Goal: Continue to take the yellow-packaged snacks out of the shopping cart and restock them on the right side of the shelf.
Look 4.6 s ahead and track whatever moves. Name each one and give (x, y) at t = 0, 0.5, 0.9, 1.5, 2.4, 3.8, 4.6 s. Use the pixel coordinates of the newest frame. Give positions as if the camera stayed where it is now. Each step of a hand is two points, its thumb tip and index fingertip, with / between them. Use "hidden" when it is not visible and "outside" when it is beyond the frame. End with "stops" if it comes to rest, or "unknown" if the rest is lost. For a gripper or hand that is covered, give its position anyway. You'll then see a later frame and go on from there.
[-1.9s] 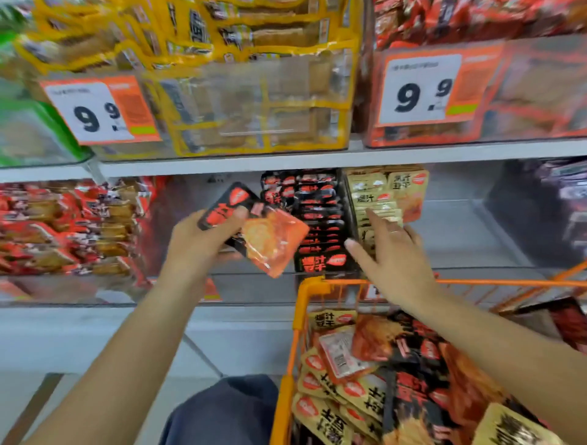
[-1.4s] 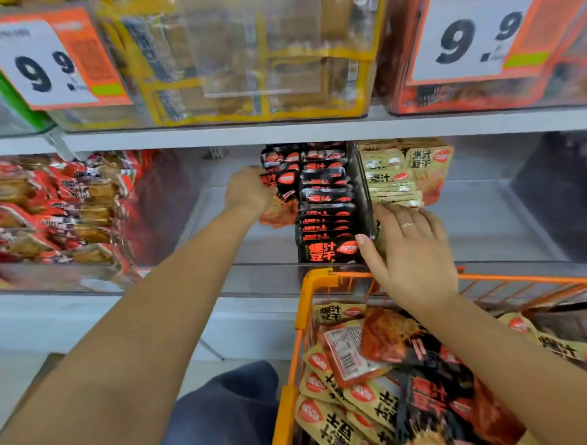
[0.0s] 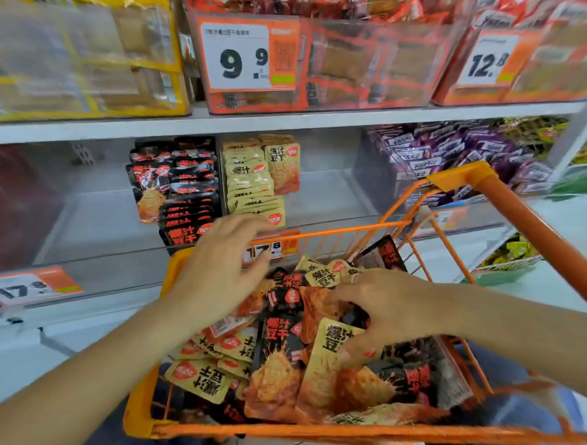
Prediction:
yellow snack packet: (330, 367) (321, 301) (329, 172) (287, 171) stops
black snack packet: (323, 310) (323, 310) (323, 310) (323, 310) (335, 313) (148, 188) (149, 206)
left hand: (268, 247)/(277, 223) (331, 281)/(332, 271) (264, 233)/(254, 205) (251, 248)/(249, 209) (268, 259)/(268, 222) (141, 189)/(132, 186) (139, 184)/(106, 166)
right hand: (336, 353)/(328, 306) (325, 248)/(332, 261) (337, 174)/(333, 166) (290, 170)/(296, 169) (336, 333)/(349, 283) (248, 220)/(258, 195) (245, 221)/(254, 188)

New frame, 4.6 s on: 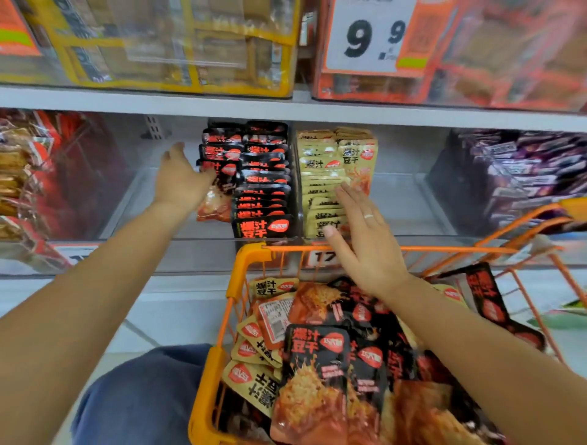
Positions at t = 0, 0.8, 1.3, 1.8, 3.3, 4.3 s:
black snack packet: hidden (495, 384) (415, 310) (156, 202) (215, 189) (213, 189)
yellow snack packet: (451, 315) (451, 315) (451, 315) (451, 315) (451, 315) (371, 292)
left hand: (212, 167)/(182, 144) (426, 332)/(435, 315) (410, 311)/(414, 302) (160, 197)/(161, 201) (208, 184)/(176, 147) (384, 267)/(395, 263)
right hand: (325, 224)/(335, 186) (442, 332)/(453, 325) (435, 271)/(435, 271) (326, 221)/(342, 198) (359, 222)/(383, 178) (403, 293)/(395, 267)

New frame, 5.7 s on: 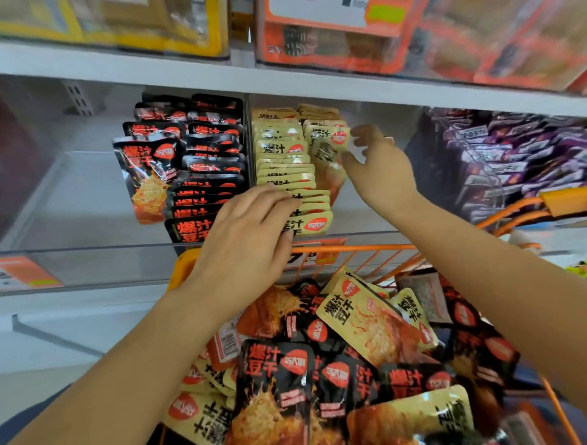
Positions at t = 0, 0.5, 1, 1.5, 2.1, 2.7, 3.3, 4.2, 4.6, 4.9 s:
yellow snack packet: (328, 170) (355, 211) (355, 211) (348, 204) (343, 200) (329, 163) (332, 163) hidden hidden hidden
yellow snack packet: (371, 323) (363, 317) (391, 278) (312, 240) (287, 202) (288, 203) (308, 204) (335, 174) (336, 172) (325, 161)
left hand: (287, 229)/(294, 200) (279, 229)/(285, 202) (301, 235)/(310, 213) (312, 236)/(314, 213) (287, 206)/(286, 182) (287, 207)/(288, 185) (306, 210)/(311, 186) (282, 229)/(276, 204) (276, 227)/(276, 202) (276, 225)/(276, 202)
right hand: (347, 148)/(354, 133) (359, 321)/(373, 299) (387, 272)/(383, 257) (352, 191)/(351, 195) (340, 208)/(365, 199) (339, 163)/(351, 145) (332, 162)/(369, 142) (336, 173)/(341, 167) (332, 181)/(334, 182) (327, 172)/(338, 170)

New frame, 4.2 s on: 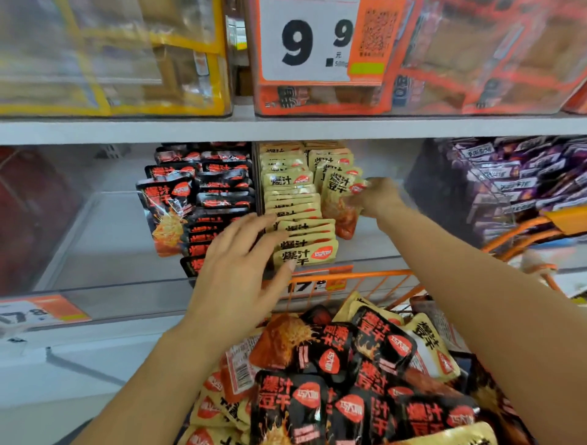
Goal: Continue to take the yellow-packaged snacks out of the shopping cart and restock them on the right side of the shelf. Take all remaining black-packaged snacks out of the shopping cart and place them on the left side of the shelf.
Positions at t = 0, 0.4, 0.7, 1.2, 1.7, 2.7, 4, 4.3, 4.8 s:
yellow snack packet: (342, 200) (344, 197) (332, 187) stops
black snack packet: (381, 341) (381, 341) (381, 341) (381, 341) (371, 327) (167, 220) (130, 235) (105, 252) hidden
black snack packet: (303, 347) (303, 347) (303, 347) (303, 347) (303, 347) (303, 347) (272, 349) (263, 331) (148, 270)
left hand: (289, 260)/(284, 235) (284, 258)/(284, 233) (284, 256)/(284, 233) (282, 252)/(281, 224) (271, 250)/(280, 229) (157, 227)/(137, 218) (183, 256)/(164, 211) (265, 370)/(252, 265) (141, 253)/(156, 249)
right hand: (343, 199)/(348, 193) (340, 206)/(343, 207) (334, 197)/(345, 195) (371, 188)/(365, 181) (377, 312)/(392, 321) (254, 247)/(275, 209) (278, 396)/(259, 336) (289, 275)/(274, 269) (243, 219)/(260, 195)

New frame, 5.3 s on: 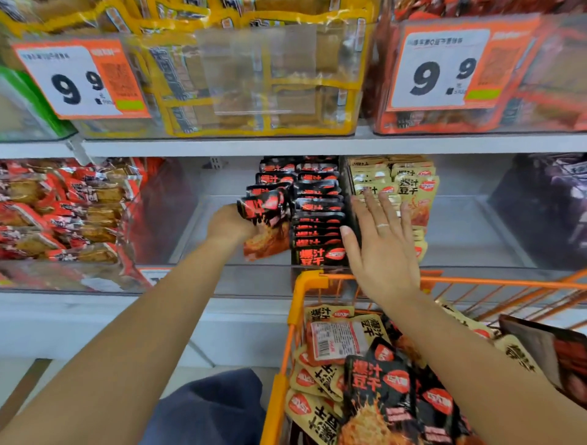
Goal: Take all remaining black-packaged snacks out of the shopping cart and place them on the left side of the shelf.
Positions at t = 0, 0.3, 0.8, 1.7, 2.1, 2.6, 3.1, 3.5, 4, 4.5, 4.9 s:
black snack packet: (266, 223) (271, 229) (274, 218) (269, 237) (269, 237) (269, 237) hidden hidden hidden hidden hidden
black snack packet: (378, 408) (378, 408) (378, 408) (377, 415) (340, 309) (244, 214) (273, 230) (278, 222) (276, 225) (280, 232) (280, 232)
black snack packet: (436, 413) (436, 413) (436, 413) (436, 413) (436, 413) (436, 413) (436, 413) (436, 413) (436, 413) (409, 375) (339, 295)
left hand: (260, 231)/(251, 223) (278, 244)/(260, 234) (277, 237)/(263, 211) (386, 393)/(369, 363) (328, 284)/(320, 277) (248, 212)/(229, 220) (272, 252)/(259, 243) (279, 239)/(262, 213) (269, 214)/(244, 167) (341, 265)/(349, 262) (332, 296)/(334, 289)
right hand: (346, 222)/(358, 198) (348, 220)/(358, 196) (350, 221)/(358, 196) (445, 236)/(426, 224) (349, 313)/(339, 302) (340, 250)/(361, 219) (346, 252)/(360, 217) (345, 253)/(361, 217) (375, 280)/(380, 284) (395, 312)/(402, 316) (385, 284)/(380, 265)

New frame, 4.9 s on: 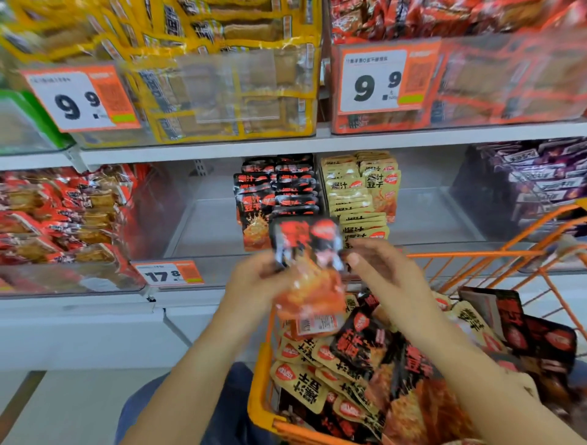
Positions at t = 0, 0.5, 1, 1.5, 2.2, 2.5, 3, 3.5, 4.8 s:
black snack packet: (308, 266) (250, 220) (253, 226) (256, 224) (254, 224) hidden hidden hidden hidden
black snack packet: (362, 344) (362, 344) (362, 344) (363, 346) (319, 256) (229, 214) (252, 232) (256, 228) (263, 234)
black snack packet: (408, 378) (408, 378) (408, 378) (408, 378) (408, 378) (408, 378) (408, 378) (408, 378) (393, 311)
left hand: (304, 270)/(306, 264) (245, 220)/(235, 227) (258, 228)/(230, 219) (272, 232)/(254, 191) (308, 262)/(312, 249) (222, 221)/(221, 221) (254, 249)/(238, 243) (259, 243)/(242, 237) (400, 305)/(397, 303)
right hand: (345, 255)/(343, 242) (332, 274)/(337, 228) (338, 262)/(332, 246) (363, 340)/(384, 324) (356, 246)/(355, 239) (344, 251)/(344, 231) (340, 267)/(345, 232) (338, 269)/(342, 234) (406, 265)/(402, 271)

